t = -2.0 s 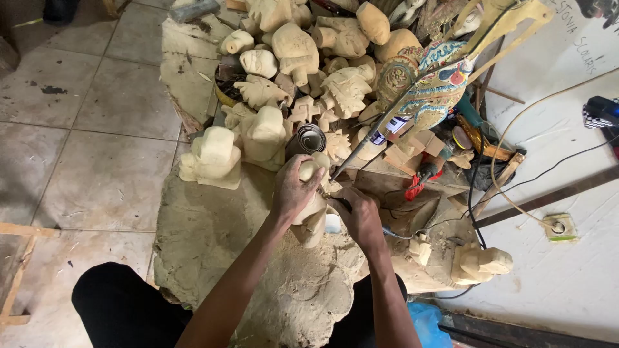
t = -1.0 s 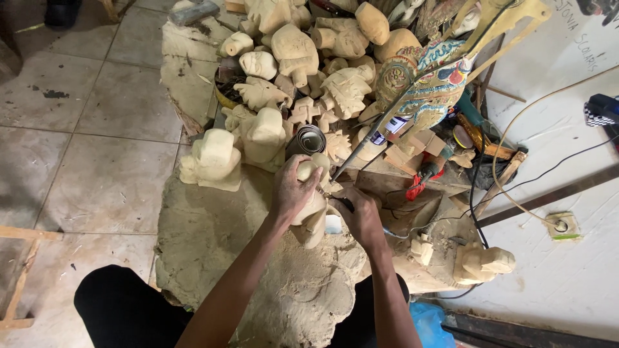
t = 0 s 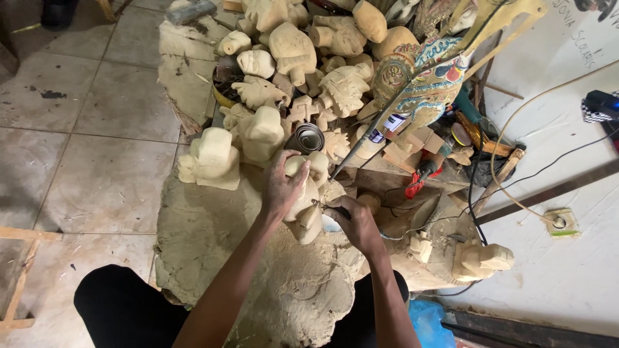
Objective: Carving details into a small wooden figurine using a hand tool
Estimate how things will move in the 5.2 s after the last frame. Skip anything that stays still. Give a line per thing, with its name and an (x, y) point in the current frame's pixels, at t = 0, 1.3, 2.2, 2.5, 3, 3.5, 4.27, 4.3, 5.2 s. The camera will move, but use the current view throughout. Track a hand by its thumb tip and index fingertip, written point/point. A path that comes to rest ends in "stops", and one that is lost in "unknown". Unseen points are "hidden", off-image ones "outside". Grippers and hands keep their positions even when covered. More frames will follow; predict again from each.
corded rotary carving tool: (347, 216) (338, 215) (340, 218) (339, 220) (340, 222) (340, 226) (339, 232) (339, 232) (341, 215)
left hand: (308, 165)/(299, 156) (298, 157)/(284, 147) stops
right hand: (322, 213)/(327, 206) (319, 205)/(323, 204) (319, 209)/(323, 207) (321, 211)/(323, 208) (319, 212)/(324, 210) (320, 216)/(324, 214) (317, 224)/(319, 218) (317, 225)/(318, 218) (323, 204)/(325, 200)

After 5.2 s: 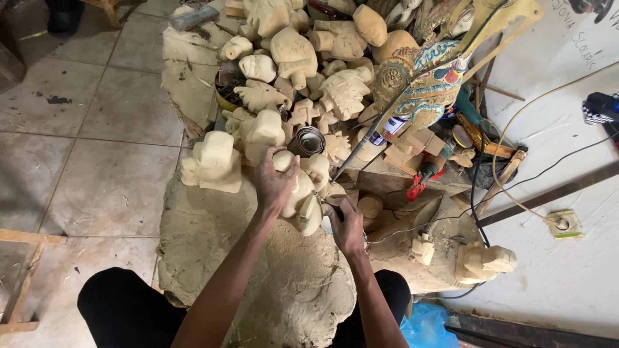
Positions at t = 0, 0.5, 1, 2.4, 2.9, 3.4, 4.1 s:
pale wooden figurine with rounded top: (298, 191) (299, 192) (299, 192) (298, 195) (298, 195) (300, 197) (307, 209)
corded rotary carving tool: (341, 216) (341, 223) (339, 228) (340, 222) (342, 221) (343, 226) (349, 233)
left hand: (300, 158)/(287, 149) (300, 159)/(287, 149) (301, 159)/(290, 150) (306, 167)/(292, 152) (306, 168)/(293, 152) (311, 172)/(297, 155) (325, 203)/(316, 184)
right hand: (323, 205)/(326, 201) (321, 215)/(323, 210) (319, 223)/(318, 216) (319, 211)/(323, 212) (319, 212)/(323, 210) (320, 217)/(327, 217) (327, 224)/(330, 221)

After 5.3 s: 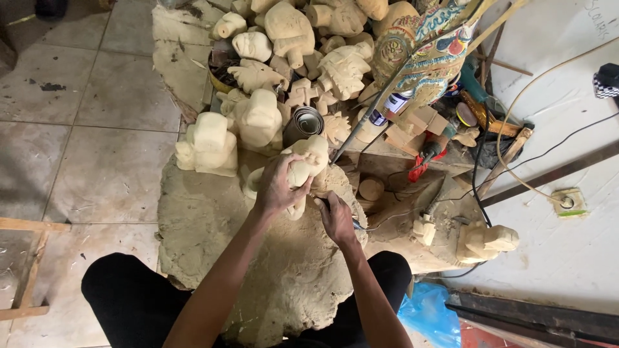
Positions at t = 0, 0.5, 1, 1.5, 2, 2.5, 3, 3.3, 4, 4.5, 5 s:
right hand: (314, 200)/(320, 200) (313, 200)/(321, 201) (312, 200)/(319, 200) (311, 203)/(316, 201) (311, 207)/(316, 205) (306, 213)/(318, 212) (312, 206)/(318, 205) (312, 205)/(318, 203) (310, 213)/(318, 213) (312, 206)/(318, 204) (314, 206)/(318, 205)

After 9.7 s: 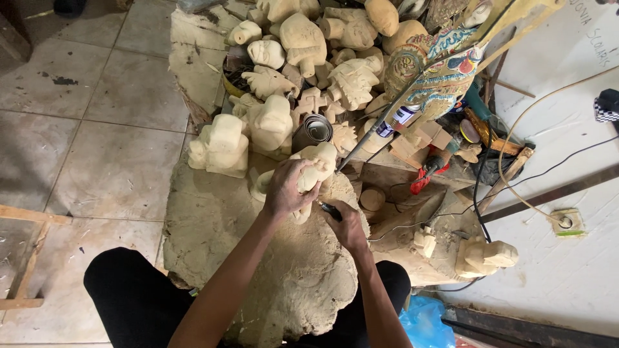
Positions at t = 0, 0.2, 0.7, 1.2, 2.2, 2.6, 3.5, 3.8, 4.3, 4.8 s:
pale wooden figurine with rounded top: (304, 189) (304, 189) (303, 191) (290, 186) (291, 184) (292, 184) (292, 184) (292, 184) (294, 184) (309, 184)
corded rotary carving tool: (338, 215) (341, 212) (337, 215) (336, 207) (338, 207) (338, 207) (338, 207) (338, 207) (340, 209) (348, 193)
pale wooden figurine with carved face: (322, 157) (322, 157) (322, 157) (322, 157) (321, 160) (322, 165) (349, 177) (348, 177) (355, 176) (355, 176)
left hand: (319, 183)/(311, 163) (318, 183)/(311, 163) (316, 186)/(309, 165) (304, 179)/(296, 158) (307, 178)/(298, 156) (307, 179)/(298, 156) (307, 178)/(298, 157) (306, 178)/(298, 156) (308, 177)/(299, 156) (323, 168)/(318, 150)
right hand: (321, 214)/(324, 208) (323, 209)/(326, 204) (319, 211)/(320, 198) (319, 211)/(322, 197) (317, 178)/(336, 150) (317, 175)/(336, 154) (346, 185)/(366, 171) (354, 186)/(383, 167) (328, 214)/(330, 199) (340, 193)/(345, 178)

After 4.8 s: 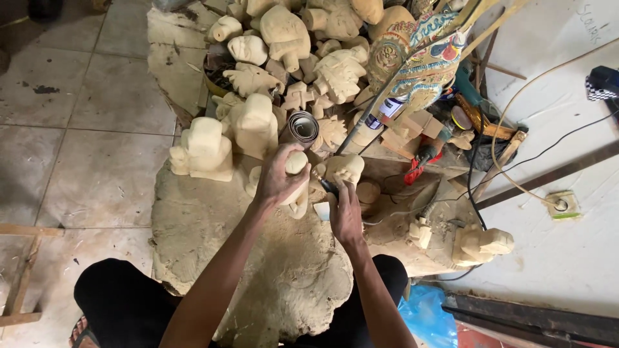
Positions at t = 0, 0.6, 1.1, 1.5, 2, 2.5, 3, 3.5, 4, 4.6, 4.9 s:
corded rotary carving tool: (334, 193) (330, 197) (327, 200) stops
left hand: (309, 168)/(302, 149) (313, 168)/(310, 149) (307, 160)/(303, 142) (305, 158)/(301, 141) (291, 146)/(287, 133) (298, 149)/(293, 135) (297, 150)/(292, 136) (296, 148)/(293, 135) (304, 151)/(300, 137) stops
right hand: (328, 193)/(332, 177) (327, 196)/(326, 183) (325, 200)/(324, 185) stops

